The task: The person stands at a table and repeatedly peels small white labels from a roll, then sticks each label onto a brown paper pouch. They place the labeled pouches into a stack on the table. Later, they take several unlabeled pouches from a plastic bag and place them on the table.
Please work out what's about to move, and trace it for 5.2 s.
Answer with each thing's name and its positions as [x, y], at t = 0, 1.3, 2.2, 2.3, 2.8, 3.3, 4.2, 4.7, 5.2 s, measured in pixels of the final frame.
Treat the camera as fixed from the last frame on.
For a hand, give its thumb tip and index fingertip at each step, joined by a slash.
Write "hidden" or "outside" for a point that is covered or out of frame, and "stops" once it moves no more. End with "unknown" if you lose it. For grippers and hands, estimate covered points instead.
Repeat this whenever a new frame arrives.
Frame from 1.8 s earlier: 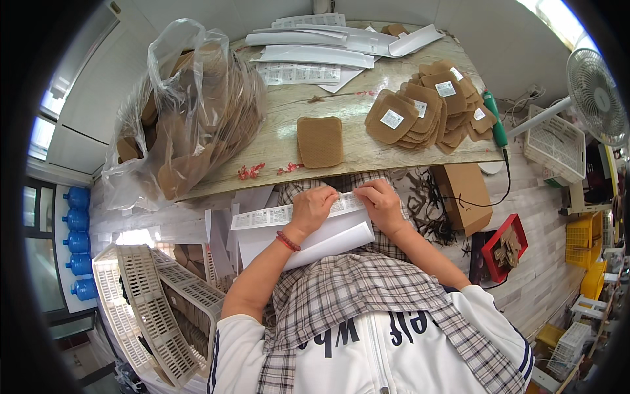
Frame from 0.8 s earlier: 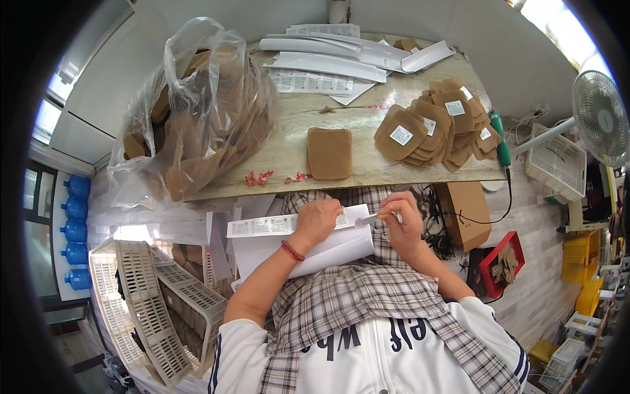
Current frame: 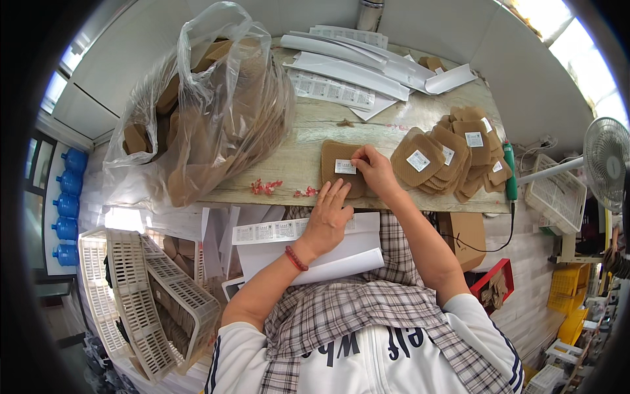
brown paper pouch: [343, 167] [343, 167] [343, 167] [343, 167] [345, 177] [385, 153] [425, 147] stops
small white label: [345, 166] [345, 167] [344, 169] [342, 167] [346, 176] [385, 153] [426, 147] stops
left hand: [347, 215]/[344, 215] [342, 207]/[340, 208] [342, 207]/[340, 206] [342, 206]/[340, 206] [349, 219]/[347, 217] [344, 219]/[340, 217] [353, 222]/[347, 223] [350, 226]/[345, 227] [336, 230]/[333, 231]
right hand: [353, 161]/[356, 158] [351, 161]/[354, 159] [360, 163]/[357, 149] [354, 166]/[352, 155] [355, 167]/[360, 164] [402, 149]/[408, 148] [363, 233]/[363, 224] [363, 234]/[363, 230] [368, 253]/[367, 253]

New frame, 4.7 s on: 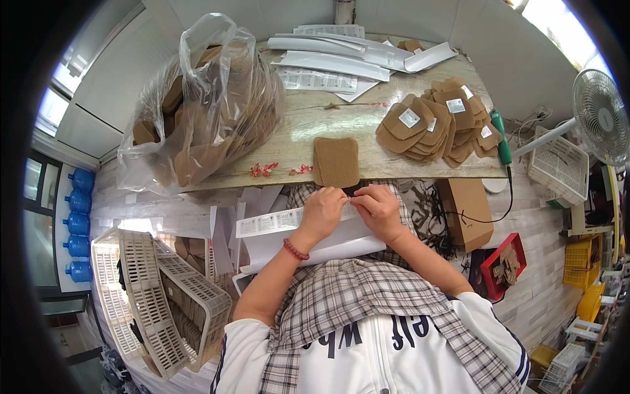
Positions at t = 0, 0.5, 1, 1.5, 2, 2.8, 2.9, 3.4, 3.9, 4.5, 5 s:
small white label: [348, 209] [348, 216] [345, 156] [341, 161] [340, 161] [339, 163] [338, 164] [341, 161] [341, 162] [341, 162] [345, 153]
left hand: [344, 198]/[340, 201] [332, 205]/[330, 207] [334, 197]/[333, 197] stops
right hand: [358, 205]/[357, 200] [362, 221]/[361, 220] [353, 151]/[355, 153] [349, 156]/[352, 154] [348, 156]/[351, 155] [346, 160]/[348, 149] [349, 158]/[351, 145] [351, 149]/[358, 147] [346, 154]/[355, 149] [347, 156]/[356, 153] [354, 143]/[363, 141]

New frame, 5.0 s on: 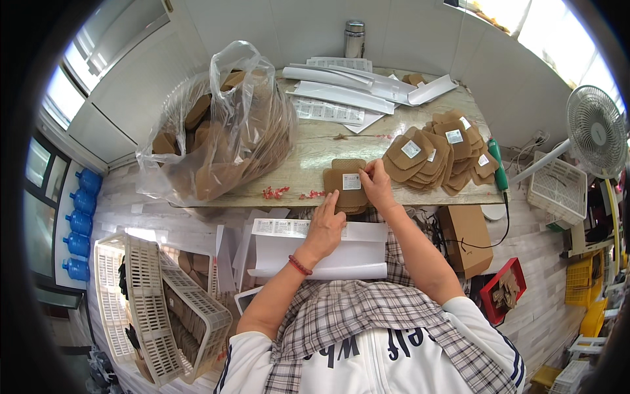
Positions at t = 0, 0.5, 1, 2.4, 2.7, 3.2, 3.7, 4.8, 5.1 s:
white label backing sheet: [319, 248] [323, 247] [329, 253] [334, 250] stops
brown paper pouch: [350, 182] [405, 155] stops
small white label: [351, 181] [406, 154] stops
small white label: hidden hidden [348, 232] [349, 187] stops
right hand: [360, 172]/[368, 170] [426, 152]/[434, 140] [359, 229]/[357, 221] [355, 182]/[357, 182] [355, 184]/[357, 183] [355, 185]/[357, 183] [354, 185]/[357, 183] [357, 184]/[362, 179] [358, 178]/[361, 176]

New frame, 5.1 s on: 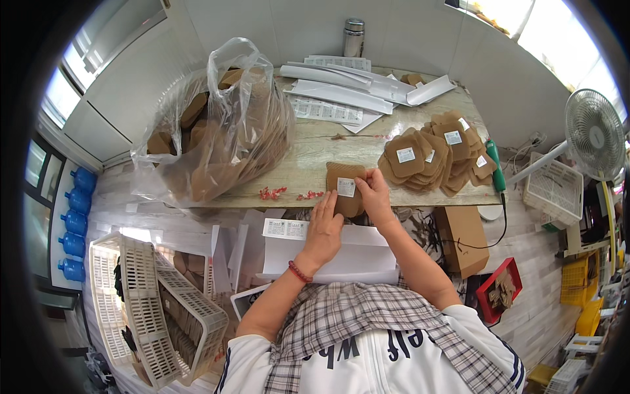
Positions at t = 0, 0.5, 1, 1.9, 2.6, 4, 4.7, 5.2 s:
white label backing sheet: [331, 253] [341, 246] [343, 253] [346, 253] [349, 249] stops
brown paper pouch: [345, 189] [411, 153] stops
small white label: [345, 187] [409, 155] [416, 155] stops
small white label: hidden hidden [347, 233] [350, 233] [351, 192] stops
right hand: [356, 179]/[360, 177] [403, 171]/[409, 155] [361, 231]/[357, 222] [359, 240]/[360, 237] [359, 187]/[360, 186] [355, 190]/[358, 189] [370, 182]/[370, 174] [362, 184]/[364, 177]

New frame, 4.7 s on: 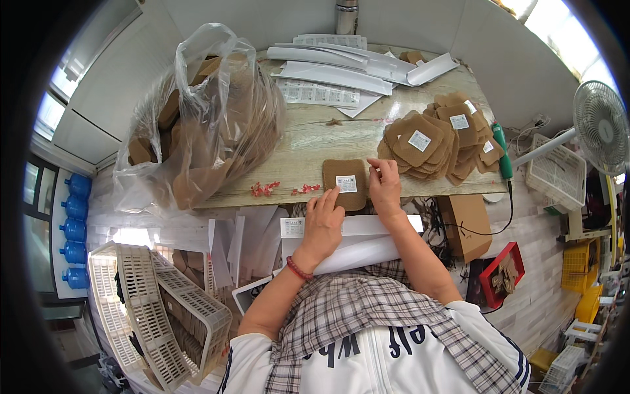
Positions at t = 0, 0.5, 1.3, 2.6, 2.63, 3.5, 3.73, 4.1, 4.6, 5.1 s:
white label backing sheet: [349, 243] [349, 243] [349, 243] [349, 243] [349, 243] [349, 243] [349, 243] [349, 243] [349, 243] [363, 249]
brown paper pouch: [345, 184] [345, 184] [345, 184] [345, 184] [345, 184] [345, 184] [346, 182] [354, 178] [410, 145] [423, 147]
small white label: [345, 183] [345, 183] [345, 183] [345, 183] [345, 183] [345, 183] [346, 183] [355, 178] [409, 143] [424, 150]
left hand: [340, 217]/[338, 217] [339, 221]/[337, 221] [338, 222]/[336, 221] [338, 221]/[337, 221] [338, 221]/[337, 221] [339, 222]/[337, 222] [340, 221]/[339, 222] [342, 220]/[340, 219] [343, 222]/[341, 220] [351, 230]/[348, 228]
right hand: [371, 171]/[369, 162] [361, 172]/[364, 165] [355, 170]/[355, 168] [361, 174]/[363, 171] [360, 175]/[362, 172] [361, 175]/[364, 173] [358, 175]/[367, 158] [367, 166]/[379, 143] [427, 140]/[444, 123] [363, 233]/[362, 224]

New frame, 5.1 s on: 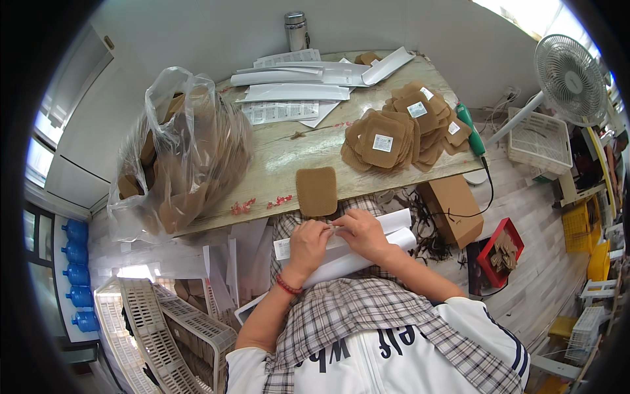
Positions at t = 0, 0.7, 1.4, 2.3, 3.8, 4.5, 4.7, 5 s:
brown paper pouch: [382, 141] [378, 143] [370, 143] [327, 192] [370, 140] stops
small white label: [383, 143] [378, 145] [371, 145] [328, 192] [372, 141] stops
small white label: hidden hidden hidden hidden [329, 244] [331, 242] [351, 201] [321, 187]
left hand: [327, 231]/[325, 231] [314, 231]/[313, 225] [314, 210]/[313, 207] [298, 171]/[321, 166] [319, 242]/[316, 240] [315, 237]/[315, 237] [311, 232]/[311, 233] [314, 220]/[314, 218]
right hand: [340, 233]/[337, 224] [393, 137]/[404, 136] [387, 132]/[393, 131] [340, 176]/[342, 168] [342, 241]/[337, 232] [345, 242]/[345, 241] [356, 197]/[356, 198] [329, 180]/[331, 180]

